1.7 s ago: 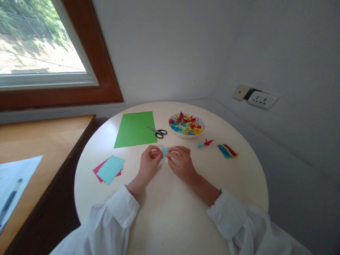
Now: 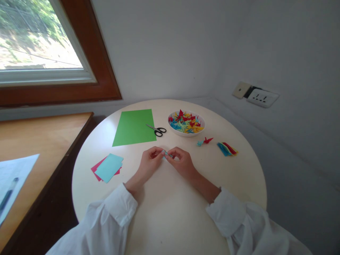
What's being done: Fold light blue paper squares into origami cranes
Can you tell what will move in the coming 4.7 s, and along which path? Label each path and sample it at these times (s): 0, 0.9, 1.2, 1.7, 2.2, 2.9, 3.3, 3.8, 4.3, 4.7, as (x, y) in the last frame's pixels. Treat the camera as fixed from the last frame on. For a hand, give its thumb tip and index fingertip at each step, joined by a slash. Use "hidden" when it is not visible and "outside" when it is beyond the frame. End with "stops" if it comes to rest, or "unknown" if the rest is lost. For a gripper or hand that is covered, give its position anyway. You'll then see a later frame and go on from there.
left hand: (166, 152)/(165, 153) (165, 151)/(163, 153) (166, 152)/(165, 156) (168, 152)/(167, 157) (170, 154)/(167, 163) (168, 156)/(166, 162) (166, 150)/(167, 156) (166, 152)/(166, 156) (168, 155)/(167, 161) (167, 154)/(166, 160)
right hand: (166, 155)/(168, 156) (167, 153)/(170, 153) (168, 152)/(170, 151) (167, 152)/(170, 157) (168, 152)/(169, 153) (168, 152)/(169, 154) (169, 151)/(170, 157) (170, 151)/(172, 159) (169, 151)/(169, 154) (172, 148)/(173, 152)

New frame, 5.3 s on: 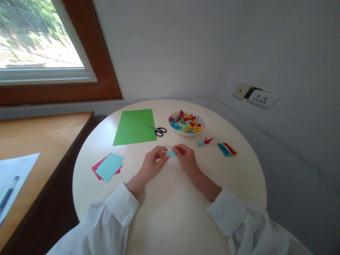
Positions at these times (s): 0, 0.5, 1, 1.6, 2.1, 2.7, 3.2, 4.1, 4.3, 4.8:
right hand: (173, 147)/(173, 150) (173, 148)/(171, 147) (168, 154)/(168, 151) (168, 154)/(169, 151) (168, 152)/(169, 153) stops

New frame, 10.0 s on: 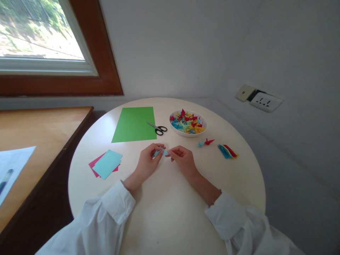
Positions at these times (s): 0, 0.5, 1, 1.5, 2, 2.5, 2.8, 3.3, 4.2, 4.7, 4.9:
right hand: (168, 151)/(170, 153) (168, 151)/(170, 153) (169, 150)/(171, 150) (170, 150)/(171, 148) (170, 151)/(172, 146) (169, 152)/(169, 150) stops

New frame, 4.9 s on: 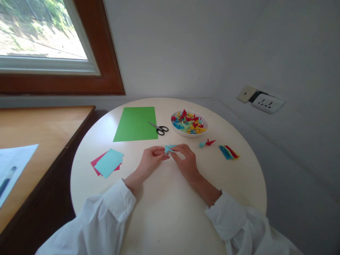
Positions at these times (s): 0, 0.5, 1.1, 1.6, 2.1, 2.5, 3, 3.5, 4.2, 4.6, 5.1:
left hand: (170, 154)/(165, 150) (168, 154)/(165, 149) (168, 153)/(164, 148) (168, 153)/(164, 149) (166, 156)/(165, 148) (167, 155)/(165, 147) (166, 153)/(165, 148) (165, 153)/(164, 149) (163, 150)/(163, 148) (164, 155)/(170, 150) (164, 152)/(166, 151)
right hand: (171, 151)/(169, 151) (171, 152)/(166, 151) (171, 153)/(162, 149) (171, 153)/(162, 150) (172, 151)/(173, 144) (171, 152)/(171, 154) (170, 153)/(172, 156) (172, 150)/(174, 155) (173, 149)/(174, 154) (175, 148)/(175, 154) (173, 148)/(172, 141)

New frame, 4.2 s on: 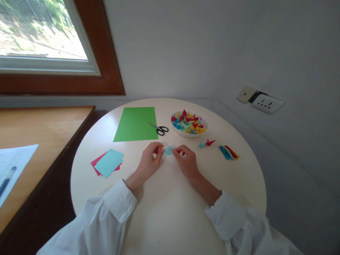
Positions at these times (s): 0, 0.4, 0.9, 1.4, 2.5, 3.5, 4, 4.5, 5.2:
left hand: (163, 150)/(164, 148) (164, 156)/(170, 150) (164, 152)/(166, 151) (167, 152)/(167, 153) (168, 153)/(166, 154) (167, 154)/(166, 156) (167, 156)/(163, 157) (166, 155)/(163, 152) (166, 154)/(164, 153)
right hand: (173, 149)/(174, 154) (175, 148)/(175, 154) (173, 148)/(172, 141) (168, 154)/(170, 146) (170, 152)/(170, 153) stops

